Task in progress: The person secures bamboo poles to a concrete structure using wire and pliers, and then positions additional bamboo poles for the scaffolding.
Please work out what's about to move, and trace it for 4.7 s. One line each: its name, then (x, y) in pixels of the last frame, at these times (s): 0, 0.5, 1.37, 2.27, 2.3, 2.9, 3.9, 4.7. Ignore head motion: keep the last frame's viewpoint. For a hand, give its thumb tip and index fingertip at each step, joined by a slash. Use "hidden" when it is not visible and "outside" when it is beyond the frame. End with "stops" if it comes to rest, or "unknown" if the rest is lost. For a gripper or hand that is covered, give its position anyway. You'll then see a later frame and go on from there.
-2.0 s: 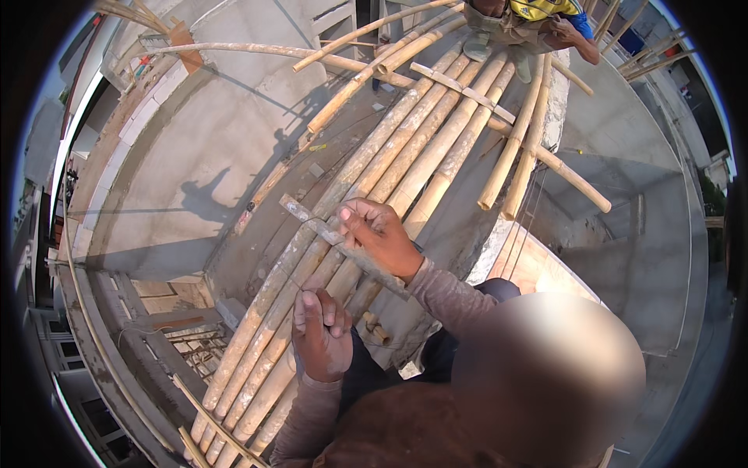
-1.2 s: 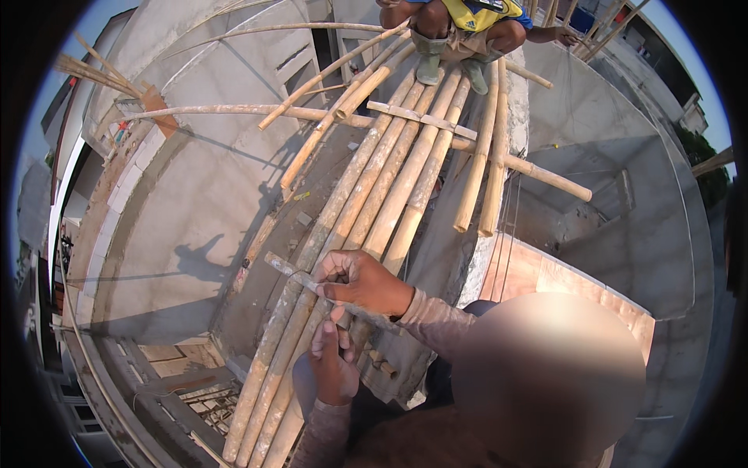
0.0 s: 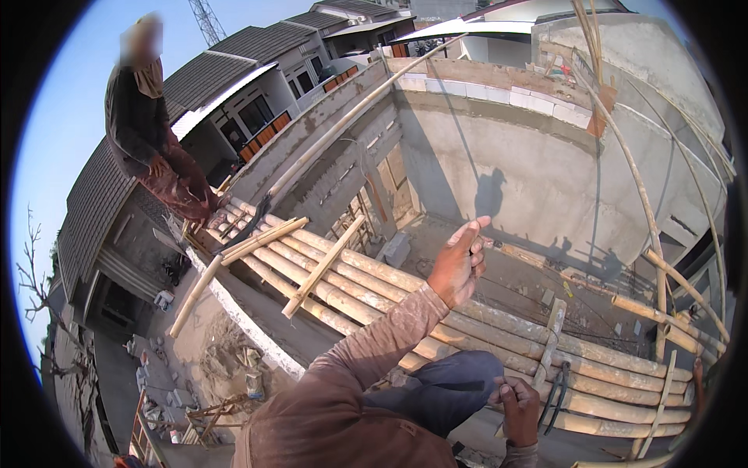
thin metal tie wire: (482, 292) (479, 283) (378, 309) (536, 348) (542, 346) hidden (532, 289) (548, 343)
left hand: (471, 222)/(483, 219) (448, 188)/(459, 183) (398, 248)/(408, 250) (564, 335)/(564, 351) (567, 329)/(569, 344) (506, 261)/(512, 261) (535, 248)/(540, 244) (556, 270)/(560, 269)
right hand: (505, 385)/(495, 383) (507, 393)/(503, 385) (517, 424)/(522, 420) (450, 418)/(460, 415) (451, 416)/(461, 414) (482, 416)/(489, 409) (519, 391)/(550, 387) (561, 405)/(544, 407)

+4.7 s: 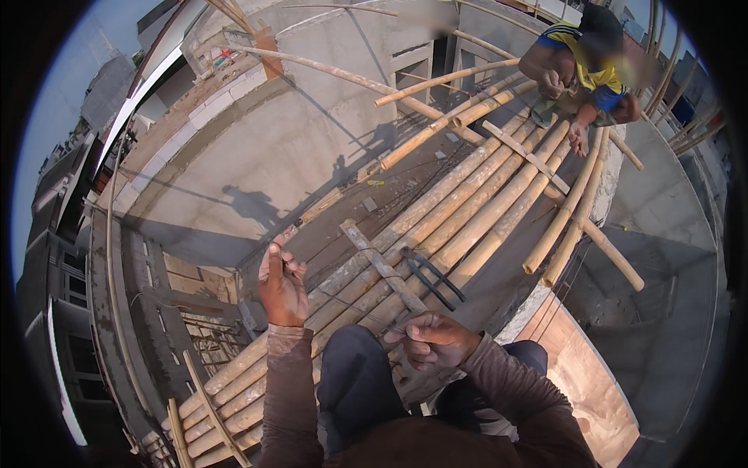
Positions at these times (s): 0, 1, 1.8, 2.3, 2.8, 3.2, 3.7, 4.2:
thin metal tie wire: (333, 298) (392, 307) (388, 326) (400, 326) (398, 350) (383, 329) (359, 292) (316, 303)
left hand: (271, 248)/(281, 236) (373, 286)/(382, 280) (387, 332)/(390, 322) (392, 343)/(394, 337) (391, 354)/(393, 348) (382, 326)/(384, 320) (345, 288)/(348, 288) (266, 274)/(278, 267)
right hand: (412, 314)/(402, 333) (409, 311)/(406, 321) (395, 308)/(397, 308) (421, 306)/(419, 296) (475, 330)/(474, 328) (475, 325)/(475, 323) (402, 321)/(397, 300) (391, 353)/(378, 374)

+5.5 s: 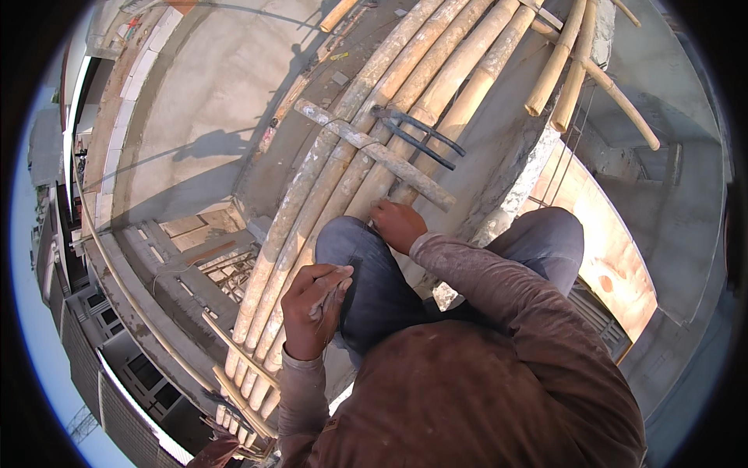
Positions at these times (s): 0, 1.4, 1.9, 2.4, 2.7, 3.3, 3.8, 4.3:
thin metal tie wire: (351, 252) (342, 213) (353, 220) (380, 195) (380, 191) (367, 201) (395, 192) (418, 185)
left hand: (345, 282)/(346, 270) (318, 224)/(315, 217) (341, 231)/(339, 223) (367, 205)/(363, 200) (373, 190)/(369, 188) (377, 198)/(374, 198) (383, 192)/(379, 190) (400, 186)/(399, 180)
right hand: (379, 223)/(379, 219) (384, 208)/(384, 206) (376, 218)/(375, 215) (418, 235)/(428, 222) (490, 158)/(493, 171) (404, 172)/(393, 178) (448, 180)/(442, 185) (445, 196)/(439, 185)

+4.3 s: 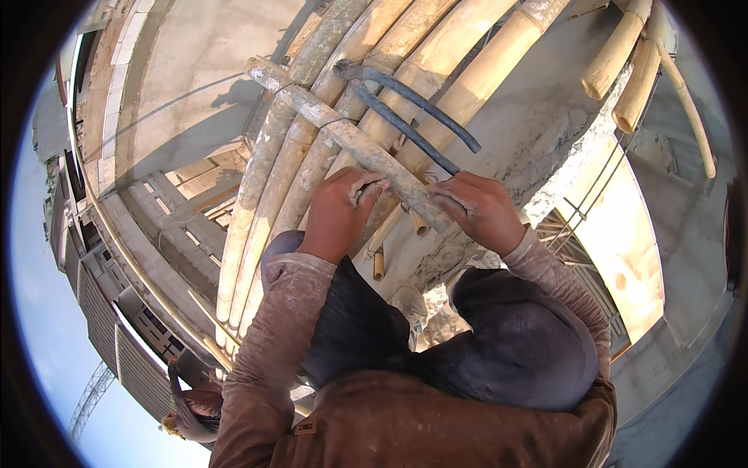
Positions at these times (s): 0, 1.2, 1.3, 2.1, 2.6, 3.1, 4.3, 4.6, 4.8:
thin metal tie wire: (407, 187) (402, 183) (409, 182) (411, 179) (410, 176) (404, 170) (414, 169) (420, 170) (420, 166)
left hand: (380, 188)/(379, 177) (392, 194)/(392, 173) (391, 193)/(394, 172) (400, 158)/(405, 154) (372, 143)/(377, 127) (365, 165)/(370, 163) (410, 178)/(418, 162) (413, 189)/(420, 171) (421, 175)/(417, 168)
right hand: (447, 205)/(439, 191) (443, 243)/(424, 228) (433, 221)/(420, 204) (410, 186)/(413, 192) (460, 183)/(464, 175) (434, 174)/(416, 145) (426, 170)/(417, 150) (425, 161)/(424, 144) (427, 159)/(430, 143)

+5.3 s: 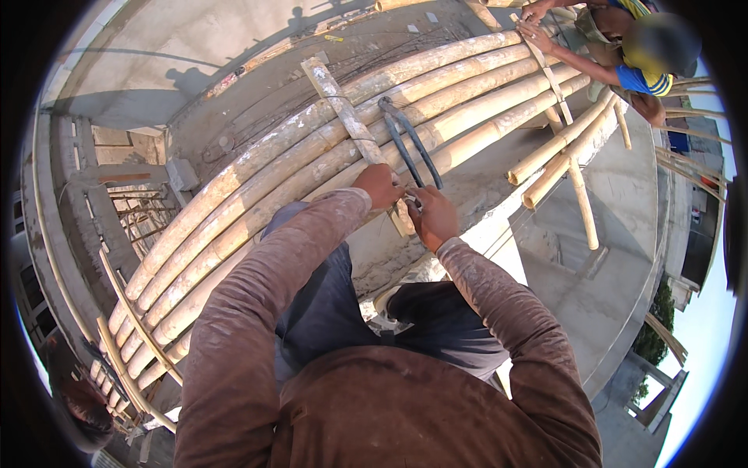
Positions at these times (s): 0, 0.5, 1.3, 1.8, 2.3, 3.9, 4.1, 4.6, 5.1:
thin metal tie wire: (403, 195) (401, 186) (394, 178) (382, 163) hidden (392, 193) stops
dark long-handled pliers: (408, 138) (408, 138) (408, 138) (408, 138) (402, 147) (474, 181) (443, 193) (430, 165) (444, 194)
left hand: (401, 193)/(392, 189) (400, 183)/(398, 179) (403, 157)/(396, 157) (380, 135)/(372, 133) (365, 158)/(362, 153) (462, 167)/(479, 192) (432, 177)/(464, 186) (412, 151)/(444, 156) (428, 169)/(452, 180)
right hand: (409, 206)/(412, 198) (413, 205)/(410, 197) (407, 197)/(404, 192) (393, 184)/(398, 180) (415, 161)/(429, 161) (521, 178)/(533, 173) (484, 165)/(492, 162) (460, 149)/(463, 140) (473, 210)/(485, 214)

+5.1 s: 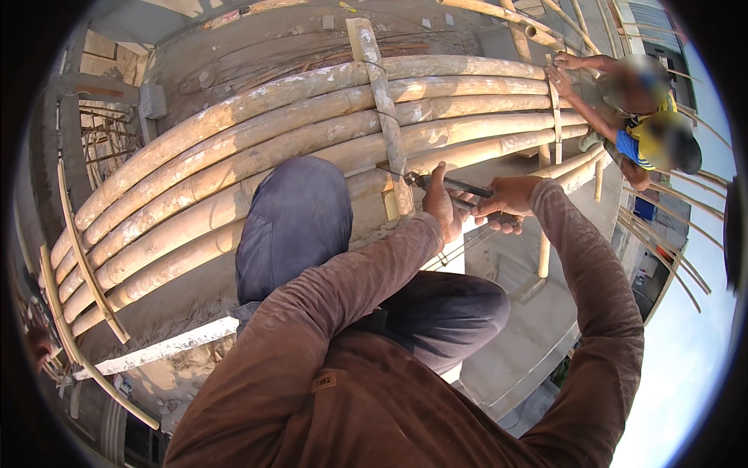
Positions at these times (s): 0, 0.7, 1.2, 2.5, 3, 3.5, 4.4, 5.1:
dark long-handled pliers: (458, 194) (453, 206) (451, 214) (445, 197) (448, 193) (453, 196) (446, 180) (448, 192)
left hand: (440, 166)/(454, 181) (459, 189)/(464, 200) (452, 184)/(456, 198) (437, 174)/(447, 186) (432, 177)/(454, 184) (430, 178)/(454, 190) (427, 165)/(442, 187) (440, 173)/(452, 192)
right hand: (478, 216)/(485, 222) (471, 239)/(480, 234) (460, 236)/(460, 246) (477, 220)/(481, 211) (478, 221)/(482, 216) (475, 212)/(484, 194) (478, 196)/(482, 179) (475, 212)/(485, 204)

